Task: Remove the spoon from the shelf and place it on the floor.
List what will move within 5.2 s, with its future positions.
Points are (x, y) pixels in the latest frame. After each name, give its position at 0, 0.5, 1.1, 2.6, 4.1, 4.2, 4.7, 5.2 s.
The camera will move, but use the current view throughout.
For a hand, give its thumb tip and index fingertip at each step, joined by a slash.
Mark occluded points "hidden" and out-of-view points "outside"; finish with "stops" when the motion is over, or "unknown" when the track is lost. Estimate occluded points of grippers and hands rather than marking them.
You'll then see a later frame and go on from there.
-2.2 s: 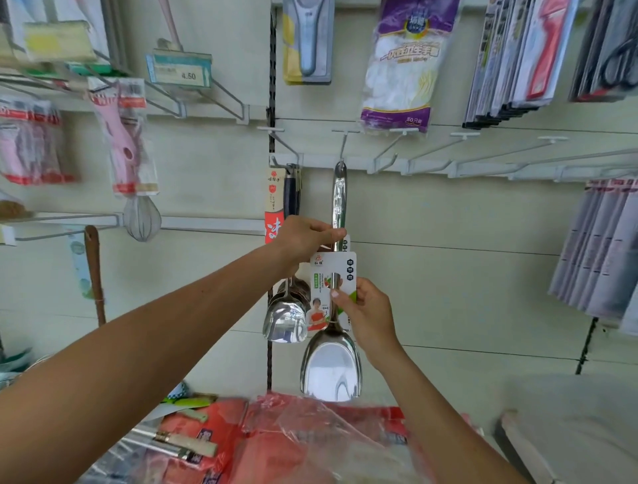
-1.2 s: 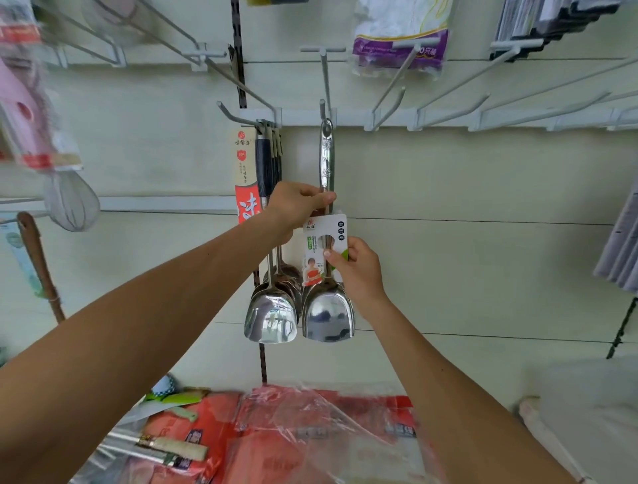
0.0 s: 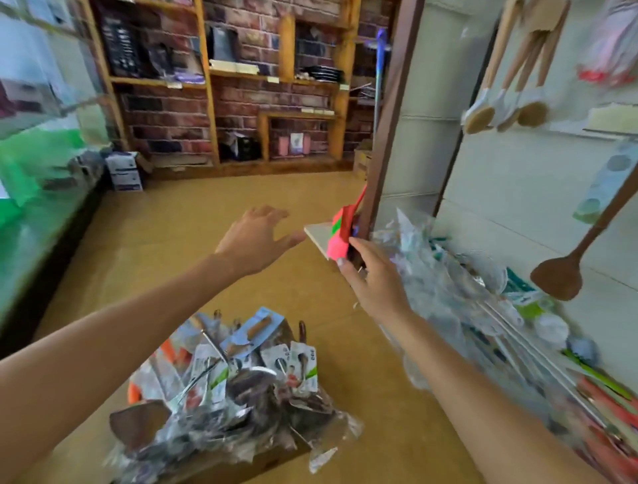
steel spatula with white label: (303, 374) (303, 374) (297, 375) (340, 336) hidden hidden hidden hidden
left hand: (304, 234)/(287, 211) (226, 291)/(212, 281) (255, 313)/(252, 317) (341, 289)/(332, 288) unknown
right hand: (339, 258)/(347, 241) (250, 306)/(261, 285) (288, 340)/(301, 333) (339, 351)/(338, 344) unknown

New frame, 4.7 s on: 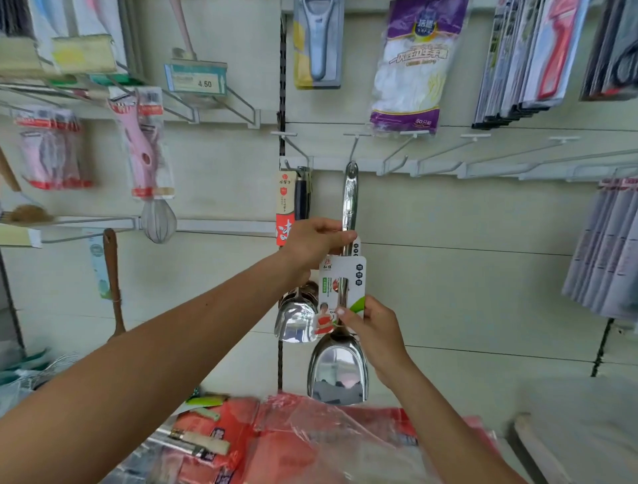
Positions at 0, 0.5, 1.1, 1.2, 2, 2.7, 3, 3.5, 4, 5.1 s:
steel spatula with white label: (343, 287) (351, 271) (351, 258) (349, 259) hidden hidden hidden hidden hidden hidden
left hand: (354, 233)/(344, 228) (355, 228)/(346, 225) (353, 226)/(347, 222) (351, 229)/(344, 223) outside unknown
right hand: (340, 311)/(351, 320) (343, 295)/(351, 299) (343, 281)/(346, 280) (342, 284)/(347, 280) outside unknown

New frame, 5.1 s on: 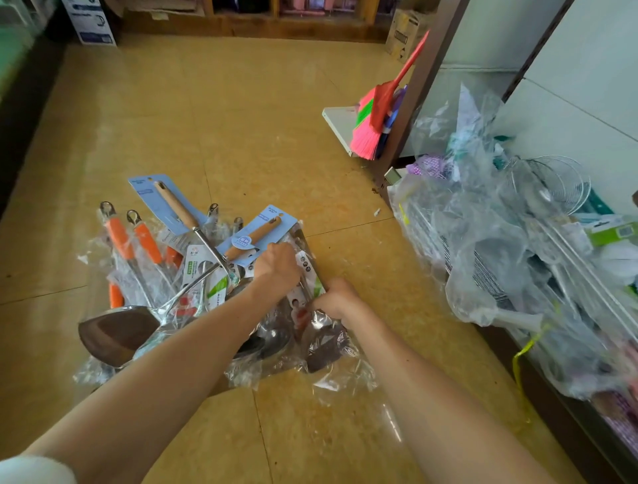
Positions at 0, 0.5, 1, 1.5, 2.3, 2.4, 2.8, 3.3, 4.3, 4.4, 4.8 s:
plastic-wrapped steel spatula: (309, 294) (369, 294) (460, 196) outside hidden hidden hidden hidden hidden hidden hidden
left hand: (296, 267)/(286, 263) (355, 248)/(338, 254) (501, 122)/(465, 123) unknown
right hand: (308, 306)/(325, 290) (370, 311)/(373, 301) (466, 248)/(471, 227) outside unknown

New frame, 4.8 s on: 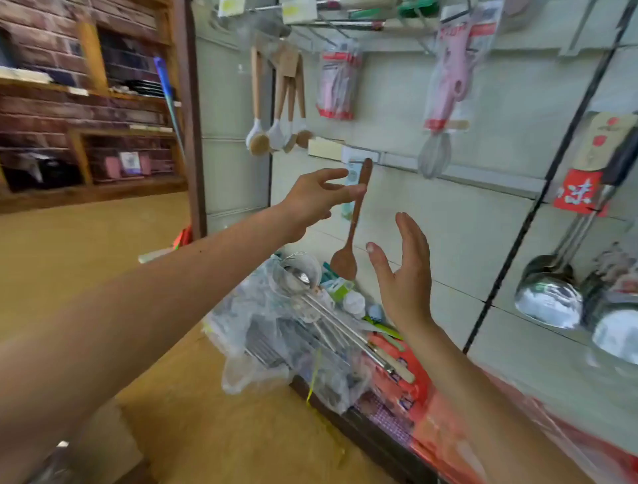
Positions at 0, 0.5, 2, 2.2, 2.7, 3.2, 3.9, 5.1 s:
wooden-handled spatula with blue card: hidden outside outside outside (2, 330) (195, 278) (525, 308) outside
left hand: (366, 189)/(350, 176) outside outside outside (25, 292)/(30, 297) (214, 239)/(208, 243) (563, 258)/(547, 252) outside
right hand: (372, 243)/(396, 216) (26, 310)/(66, 275) outside outside (43, 372)/(35, 376) (204, 327)/(199, 325) (502, 355)/(508, 353) outside

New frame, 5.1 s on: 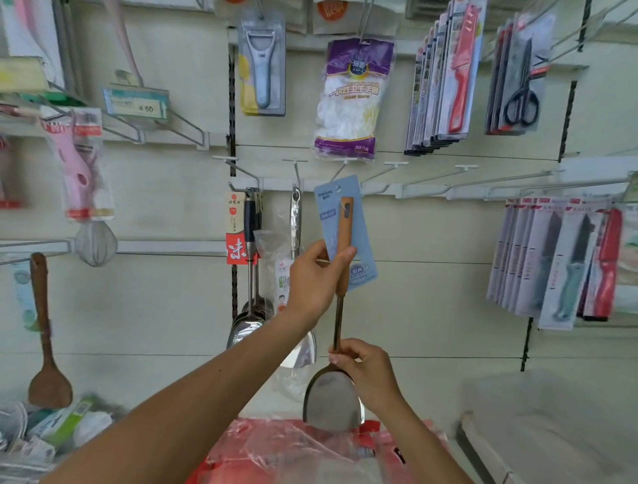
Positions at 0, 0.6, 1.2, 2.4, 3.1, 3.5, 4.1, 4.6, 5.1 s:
wooden-handled spatula with blue card: (340, 304) (335, 296) (336, 291) (327, 276) hidden hidden hidden hidden hidden
left hand: (351, 247)/(348, 254) (349, 231)/(348, 237) (343, 232)/(348, 238) (337, 245)/(322, 238) outside unknown
right hand: (333, 358)/(328, 354) (327, 345)/(326, 344) (329, 337)/(325, 331) (336, 295)/(336, 288) outside unknown

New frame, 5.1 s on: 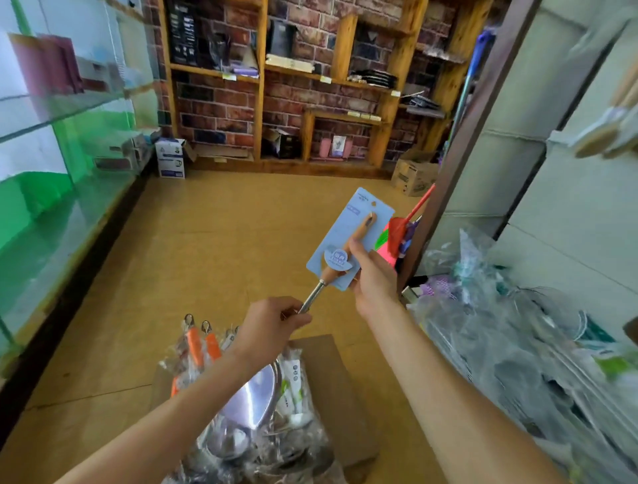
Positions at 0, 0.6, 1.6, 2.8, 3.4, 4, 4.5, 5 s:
wooden-handled spatula with blue card: (309, 301) outside hidden hidden hidden hidden hidden hidden
left hand: (308, 316)/(304, 321) outside unknown
right hand: (349, 243)/(348, 249) outside unknown

